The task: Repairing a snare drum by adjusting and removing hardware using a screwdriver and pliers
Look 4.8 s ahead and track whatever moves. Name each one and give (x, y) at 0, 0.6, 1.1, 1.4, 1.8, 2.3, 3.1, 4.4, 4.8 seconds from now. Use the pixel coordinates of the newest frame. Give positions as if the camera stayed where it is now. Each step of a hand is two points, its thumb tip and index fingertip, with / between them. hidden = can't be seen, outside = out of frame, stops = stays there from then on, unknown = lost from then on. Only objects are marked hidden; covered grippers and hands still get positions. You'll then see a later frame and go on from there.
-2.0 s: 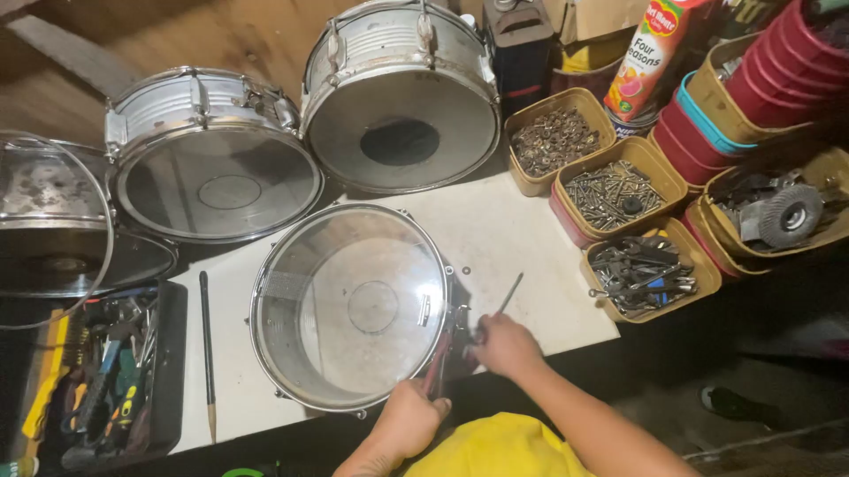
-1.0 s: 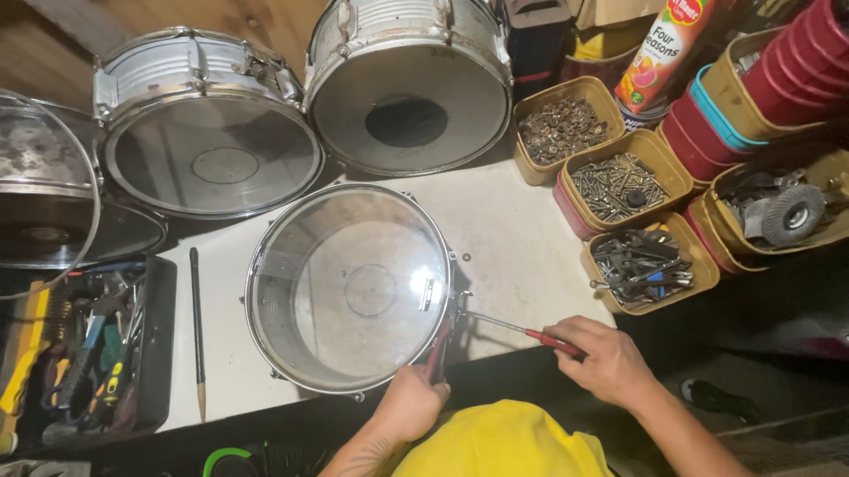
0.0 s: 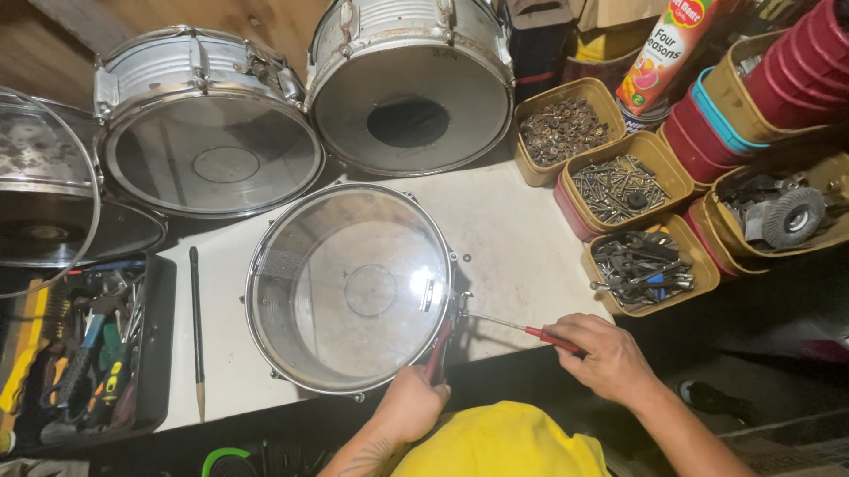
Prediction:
left hand: (446, 388)/(439, 377) (448, 388)/(440, 397) (448, 388)/(438, 397) (449, 387)/(439, 397) (448, 387)/(440, 397) (448, 387)/(440, 398) (448, 389)/(440, 398) (430, 399)/(436, 404) (431, 398)/(438, 399)
right hand: (562, 350)/(548, 331) (561, 348)/(547, 330) (560, 347)/(547, 329) (560, 348)/(547, 329) (560, 347)/(546, 328) (561, 346)/(549, 328) (556, 350)/(550, 326) (543, 360)/(556, 362) (539, 356)/(560, 356)

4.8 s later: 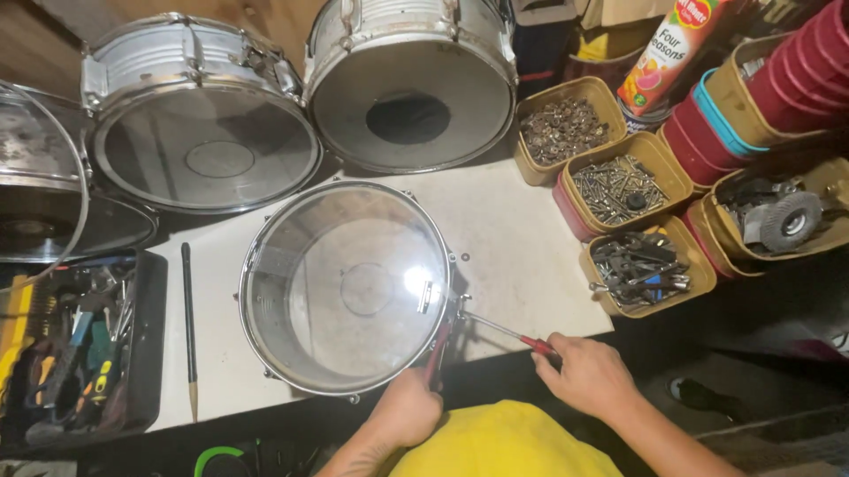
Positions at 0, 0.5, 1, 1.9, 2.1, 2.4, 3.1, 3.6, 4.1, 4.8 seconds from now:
red-handled screwdriver: (523, 338) (523, 339) (524, 335) (522, 331) (523, 331) (522, 331) (539, 313) (511, 289) (454, 224) (459, 295)
red-handled pliers: (436, 354) (436, 353) (436, 355) (435, 353) (435, 354) (434, 355) (433, 362) (384, 404) (275, 411) (213, 336)
left hand: (431, 401)/(438, 402) (433, 401)/(438, 403) (431, 405)/(436, 404) (426, 407)/(431, 378) (424, 403)/(427, 409) (425, 403)/(430, 407) (429, 412)/(431, 406) (382, 436)/(394, 424) (304, 398)/(300, 402) (248, 361)/(241, 356)
right hand: (539, 358)/(559, 359) (539, 358)/(560, 361) (541, 354)/(563, 350) (546, 347)/(561, 346) (546, 347)/(560, 349) (548, 348)/(561, 349) (544, 332)/(560, 343) (509, 312)/(514, 317) (448, 248)/(455, 246) (436, 330)/(452, 333)

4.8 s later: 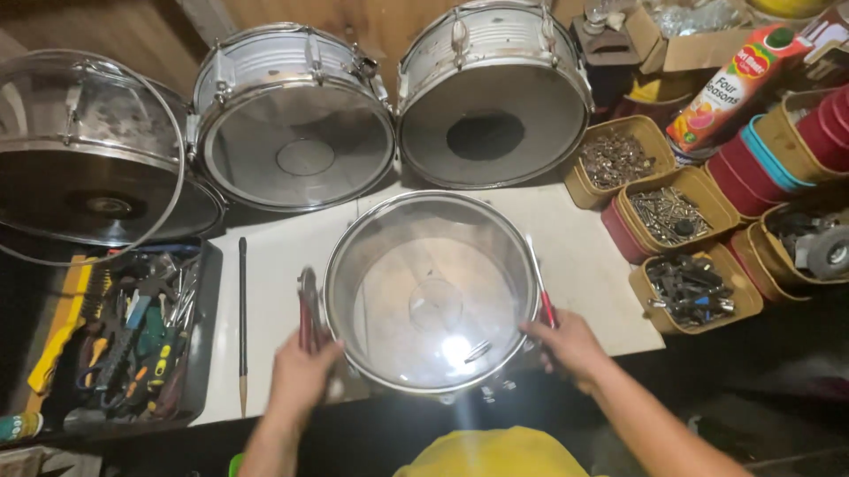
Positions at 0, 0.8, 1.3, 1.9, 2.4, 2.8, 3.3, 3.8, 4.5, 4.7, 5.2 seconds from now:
snare drum with clear head: (431, 293) (430, 270) stops
red-handled screwdriver: (543, 291) (510, 370) (508, 334) (381, 436) (356, 441) (360, 461) (363, 459) (370, 452) (361, 450) stops
red-handled pliers: (309, 315) (319, 247) (515, 393) (481, 363) (476, 405) (460, 401) (454, 394) stops
left hand: (342, 342)/(332, 338) (327, 272)/(318, 263) (543, 431)/(520, 383) (439, 437)/(438, 456) (374, 465)/(361, 468) outside outside outside outside/(349, 475) outside/(341, 471) outside/(338, 471)
right hand: (520, 324)/(533, 329) (489, 380)/(488, 386) (510, 380)/(482, 360) (500, 394)/(466, 328) (497, 446)/(480, 437) (510, 431)/(473, 421) (488, 422)/(453, 405) stops

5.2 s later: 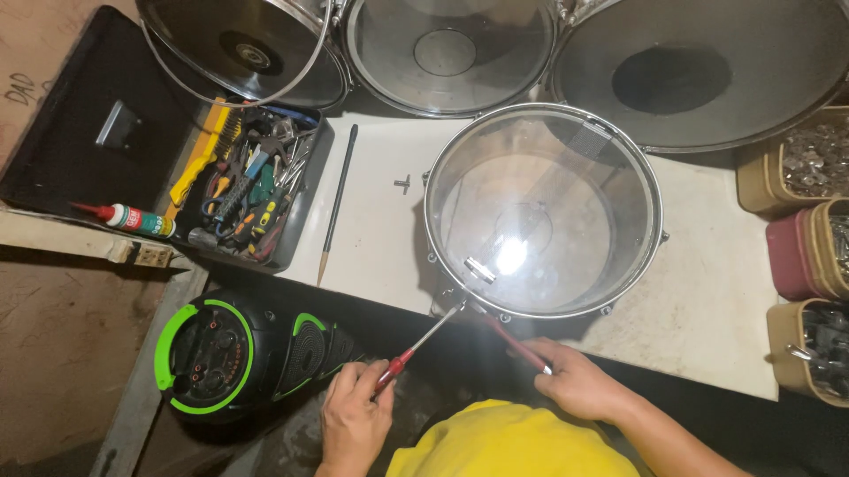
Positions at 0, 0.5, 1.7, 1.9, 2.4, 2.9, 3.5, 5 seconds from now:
left hand: (389, 381)/(388, 364) (389, 378)/(387, 364) (389, 380)/(387, 364) (394, 383)/(388, 367) (402, 385)/(393, 370) (400, 383)/(393, 369) (400, 383)/(393, 369) (410, 365)/(411, 396)
right hand: (544, 381)/(509, 355) (543, 380)/(508, 353) (539, 378)/(506, 352) (538, 379)/(507, 351) (538, 377)/(506, 348) (537, 375)/(506, 349) (537, 370)/(502, 348) (523, 377)/(508, 335)

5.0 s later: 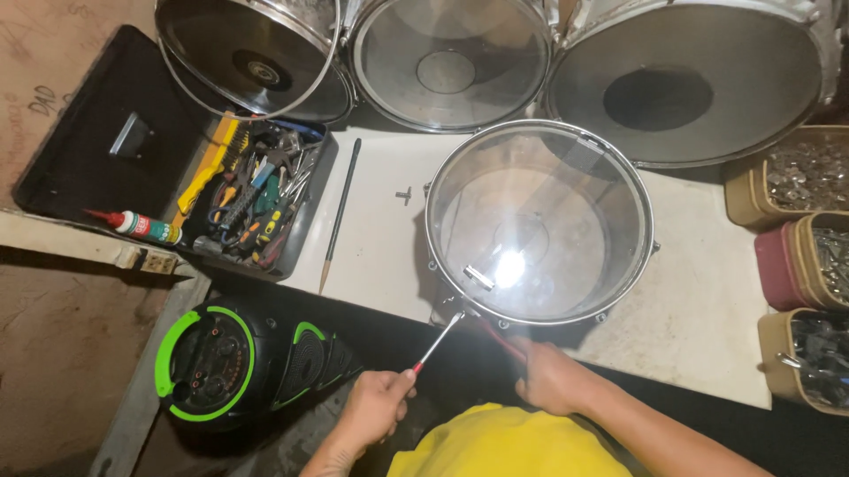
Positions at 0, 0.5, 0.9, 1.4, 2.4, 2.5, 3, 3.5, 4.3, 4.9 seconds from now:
red-handled screwdriver: (421, 363) (420, 365) (419, 360) (420, 364) (421, 363) (421, 362) (421, 362) (376, 363) (624, 350) (656, 292)
red-handled pliers: (505, 344) (504, 345) (504, 343) (506, 342) (503, 343) (503, 342) (504, 343) (514, 344) (701, 361) (707, 298)
left hand: (411, 371)/(412, 402) (417, 380)/(401, 400) (409, 370)/(407, 401) (411, 375)/(409, 406) (416, 378)/(402, 399) (416, 380)/(403, 397) (417, 377)/(403, 395) (387, 384)/(381, 379) (617, 387)/(621, 375) (633, 383)/(629, 369)
right hand: (522, 384)/(506, 343) (519, 385)/(509, 342) (523, 384)/(510, 355) (524, 380)/(508, 341) (521, 384)/(510, 345) (521, 385)/(510, 346) (522, 385)/(511, 349) (540, 376)/(512, 338) (703, 397)/(708, 363) (699, 345)/(716, 313)

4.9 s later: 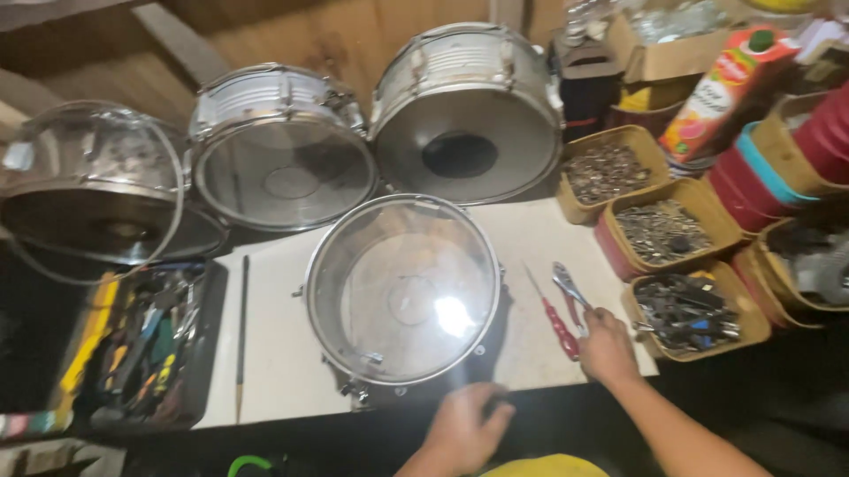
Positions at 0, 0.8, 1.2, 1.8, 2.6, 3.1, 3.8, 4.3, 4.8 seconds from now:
snare drum with clear head: (403, 293) (409, 290) (409, 286) (386, 312) (396, 310) (425, 291) (443, 280) (432, 279) (435, 278)
red-handled screwdriver: (550, 311) (550, 311) (523, 303) (540, 301) (496, 331) (496, 331) hidden hidden hidden
left hand: (506, 407)/(506, 392) (384, 402)/(354, 382) (377, 392)/(355, 380) (345, 413)/(330, 406) (348, 289)/(324, 273) (405, 251)/(385, 237) (386, 251)/(383, 221) (393, 250)/(388, 226) (403, 247)/(396, 218)
right hand: (583, 340)/(586, 307) (506, 342)/(508, 325) (514, 345)/(513, 326) (526, 325)/(527, 310) (517, 289)/(524, 292) (513, 295)/(521, 306) (438, 229)/(437, 213) (415, 230)/(414, 207) (406, 222)/(416, 222)

